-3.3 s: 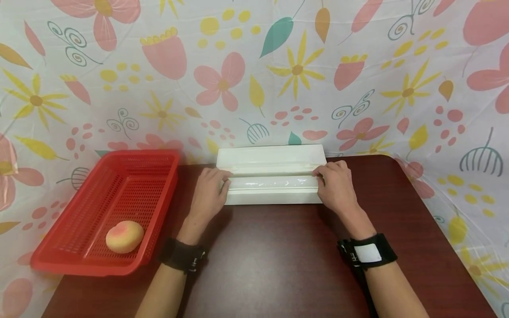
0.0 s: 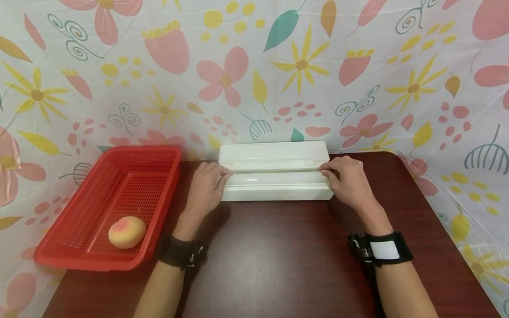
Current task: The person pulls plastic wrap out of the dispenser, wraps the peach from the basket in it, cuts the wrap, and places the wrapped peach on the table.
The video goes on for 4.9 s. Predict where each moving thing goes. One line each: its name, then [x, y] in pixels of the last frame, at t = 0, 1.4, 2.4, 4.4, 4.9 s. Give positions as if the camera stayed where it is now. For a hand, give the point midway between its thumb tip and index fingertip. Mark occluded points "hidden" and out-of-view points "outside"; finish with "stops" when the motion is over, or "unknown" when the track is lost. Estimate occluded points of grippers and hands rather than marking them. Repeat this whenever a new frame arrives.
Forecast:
right hand: [330, 171] [333, 169] [335, 168] [339, 165] [339, 165]

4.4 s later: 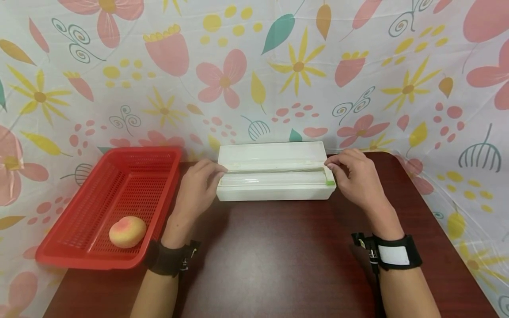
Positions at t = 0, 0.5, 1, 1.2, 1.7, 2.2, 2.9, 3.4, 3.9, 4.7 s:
right hand: [336, 164] [336, 164] [337, 164] [338, 164] [339, 164] [341, 164] [342, 163] [344, 163] stops

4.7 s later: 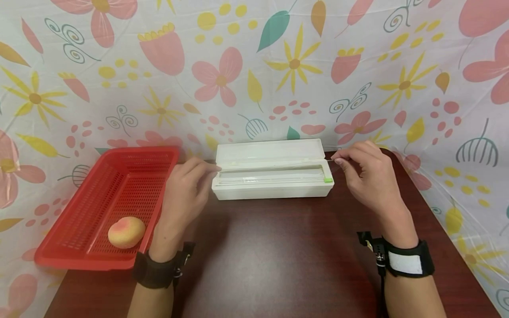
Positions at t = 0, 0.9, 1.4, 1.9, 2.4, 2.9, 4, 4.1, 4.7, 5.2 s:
right hand: [344, 159] [345, 159] [346, 158] [346, 160] [348, 159] [350, 159] [353, 160] stops

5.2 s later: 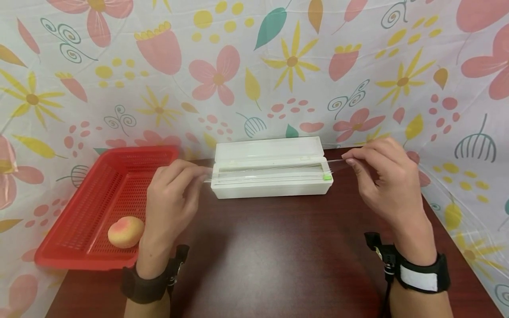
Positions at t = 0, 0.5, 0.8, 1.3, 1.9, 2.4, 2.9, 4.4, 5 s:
left hand: [216, 172] [214, 172] [214, 173] [213, 175] [212, 175] [210, 176] [209, 177] [206, 180] [206, 182]
right hand: [355, 157] [357, 158] [358, 157] [359, 159] [362, 159] [364, 159] [364, 160] [371, 163] [375, 166]

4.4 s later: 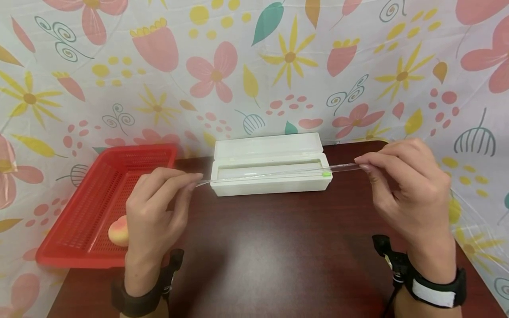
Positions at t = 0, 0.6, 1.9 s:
clear plastic wrap: [274, 173] [274, 174] [273, 195]
left hand: [204, 178] [204, 180] [206, 214]
right hand: [369, 159] [373, 162] [370, 191]

